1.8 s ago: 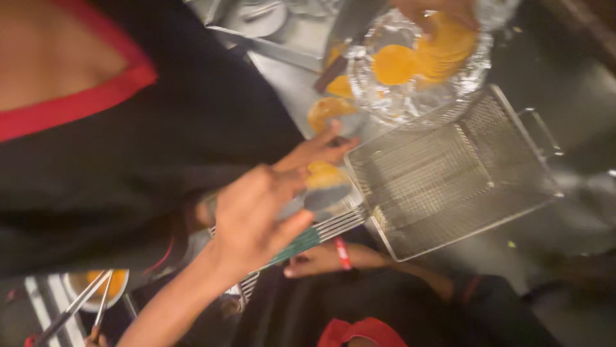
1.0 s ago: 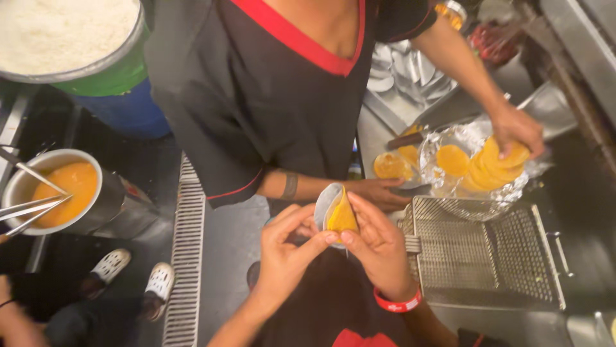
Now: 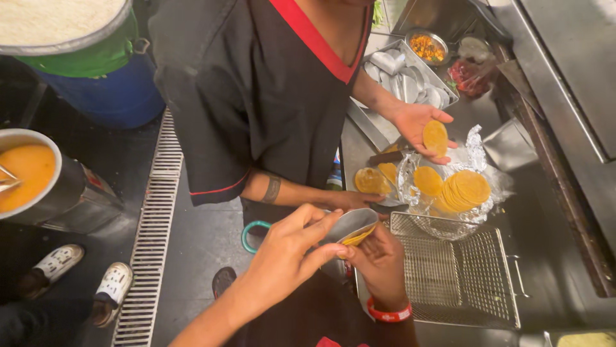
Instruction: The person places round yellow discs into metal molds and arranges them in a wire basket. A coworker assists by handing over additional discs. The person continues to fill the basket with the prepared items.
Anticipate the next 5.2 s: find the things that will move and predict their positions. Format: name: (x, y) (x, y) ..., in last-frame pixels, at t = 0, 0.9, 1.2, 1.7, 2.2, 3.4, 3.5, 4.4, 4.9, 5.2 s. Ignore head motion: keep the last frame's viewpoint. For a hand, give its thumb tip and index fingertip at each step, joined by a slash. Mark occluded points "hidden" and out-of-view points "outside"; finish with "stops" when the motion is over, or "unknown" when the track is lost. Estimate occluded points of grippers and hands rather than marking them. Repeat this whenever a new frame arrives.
metal mold with yellow disc: (350, 227) (370, 243) (371, 219) (354, 246) (396, 265) hidden hidden hidden hidden hidden
left hand: (343, 253)/(340, 210) (340, 261)/(339, 232) (339, 248)/(337, 219) (347, 263)/(353, 235) (390, 279)/(394, 250) (370, 229)/(368, 229) (375, 223)/(375, 222) (384, 241)/(381, 242) stops
right hand: (346, 246)/(351, 216) (356, 250)/(383, 246) (360, 228)/(379, 206) (342, 265)/(353, 235) (376, 283)/(397, 252) (494, 325)/(534, 341) (488, 319)/(529, 331) (485, 311)/(519, 307) outside/(540, 346) (502, 331)/(501, 318)

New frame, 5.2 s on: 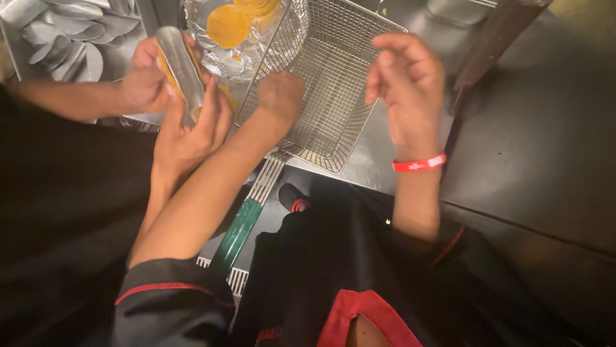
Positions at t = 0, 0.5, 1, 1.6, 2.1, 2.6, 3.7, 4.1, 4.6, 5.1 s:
metal mold with yellow disc: (181, 69) (181, 69) (250, 24) (340, 72) (321, 105) (319, 107) (312, 116) (309, 110) (303, 112) (307, 118)
left hand: (288, 92)/(290, 94) (307, 75)/(310, 69) (240, 43)/(274, 48) (314, 77)/(315, 75) (321, 74)/(320, 65) (319, 90)/(321, 77) (309, 99)/(307, 95) (308, 116)/(302, 96) (314, 111)/(300, 92) (301, 130)/(294, 114)
right hand: (385, 56)/(377, 45) (262, 58)/(280, 16) (233, 44)/outside (336, 74)/(354, 55) (313, 89)/(337, 82) (307, 99)/(308, 81) (316, 106)/(317, 102) (309, 98)/(316, 102) (308, 93)/(311, 96) (402, 100)/(401, 88)

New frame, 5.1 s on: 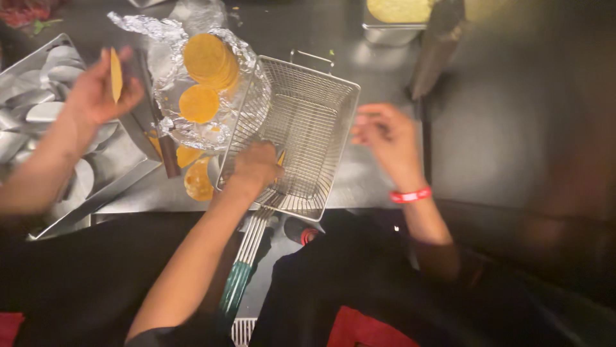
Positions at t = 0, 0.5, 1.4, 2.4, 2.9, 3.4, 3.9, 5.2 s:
metal mold with yellow disc: (280, 159) (271, 174) hidden hidden (282, 163) (272, 162) (271, 153) (268, 158)
metal mold with yellow disc: hidden hidden (116, 155) (116, 155) (116, 155) (116, 155) (116, 155) (193, 136)
left hand: (278, 171)/(267, 158) (271, 185)/(260, 171) (282, 164)/(279, 156) (285, 161)/(284, 153) (281, 160)/(281, 152) (276, 159)/(270, 153) (277, 155)/(269, 151) (281, 142)/(276, 137)
right hand: (357, 124)/(353, 114) (386, 127)/(391, 114) (375, 108)/(375, 105) (376, 104)/(380, 102) (370, 100)/(379, 93) (357, 80)/(356, 75) (356, 73)/(355, 70) (222, 138)/(212, 106)

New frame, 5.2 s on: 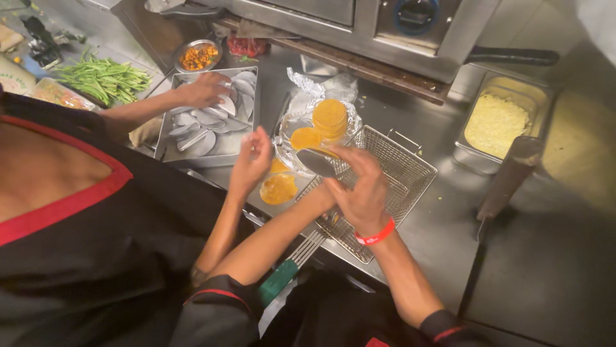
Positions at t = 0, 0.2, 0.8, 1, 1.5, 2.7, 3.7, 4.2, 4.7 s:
metal mold with yellow disc: (330, 218) (332, 215) (339, 215) (342, 215) (344, 215) hidden hidden hidden hidden
metal mold with yellow disc: (319, 161) (319, 169) (363, 145) (367, 142) (370, 141) (363, 157) (335, 185) (337, 180) (337, 185)
left hand: (348, 211)/(345, 205) (349, 209)/(345, 203) (346, 215)/(340, 210) (346, 215)/(344, 210) (349, 214)/(346, 207) (351, 214)/(353, 207) (371, 198)/(376, 187) (376, 195)/(382, 183) (375, 192)/(382, 178)
right hand: (326, 176)/(338, 150) (333, 177)/(344, 168) (365, 165)/(380, 151) (368, 161)/(381, 147) (374, 151)/(413, 119) (365, 160)/(385, 129) (334, 192)/(338, 165) (339, 187)/(342, 164) (346, 194)/(347, 156)

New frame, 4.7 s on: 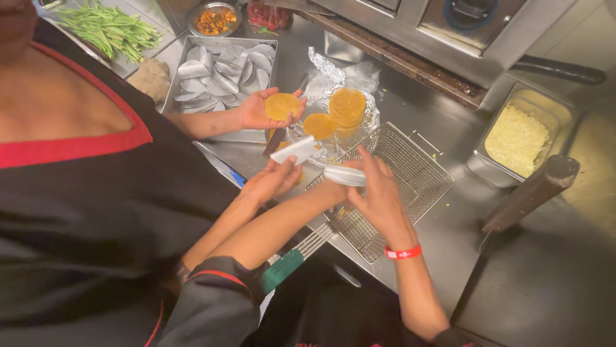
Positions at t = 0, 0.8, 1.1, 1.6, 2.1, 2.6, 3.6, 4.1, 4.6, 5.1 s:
metal mold with yellow disc: (346, 175) (351, 186) (375, 185) (374, 215) (364, 212) (357, 212) hidden hidden (331, 167) (333, 173)
left hand: (375, 186)/(384, 174) (375, 196)/(385, 183) (355, 211)/(365, 201) (364, 204)/(366, 196) (363, 207)/(358, 196) (350, 209)/(352, 201) (353, 207)/(356, 187) (340, 180)/(338, 167) (334, 177)/(319, 162) (334, 181)/(317, 164)
right hand: (350, 186)/(358, 148) (358, 198)/(357, 176) (379, 199)/(388, 181) (375, 211)/(388, 209) (363, 211)/(379, 209) (353, 212)/(367, 203) (355, 186)/(363, 189) (360, 144)/(362, 145) (425, 172)/(425, 168) (423, 208)/(418, 210)

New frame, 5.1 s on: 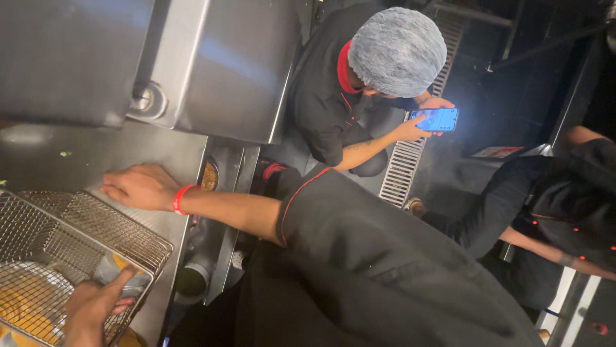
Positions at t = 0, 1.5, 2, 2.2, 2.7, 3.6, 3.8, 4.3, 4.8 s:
metal mold with yellow disc: (125, 272) hidden hidden (174, 230) (168, 230) (167, 239) (170, 241) (180, 255) hidden
metal mold with yellow disc: hidden outside outside (56, 294) (139, 251) (145, 261) (147, 262) (163, 260) (154, 252)
left hand: (134, 268)/(123, 293) (78, 291)/(85, 267) (116, 268)/(118, 252) (173, 221)/(154, 228) (168, 221)/(147, 226) (168, 224)/(153, 241) (173, 220)/(151, 237) (180, 231)/(149, 238) (189, 236)/(146, 251)
right hand: (96, 189)/(108, 187) outside/(25, 334) (41, 310)/(19, 295) (102, 239)/(82, 217) (152, 223)/(141, 206) (145, 229)/(145, 219) (144, 231)/(147, 222) (156, 236)/(153, 230) (53, 231)/(47, 230)

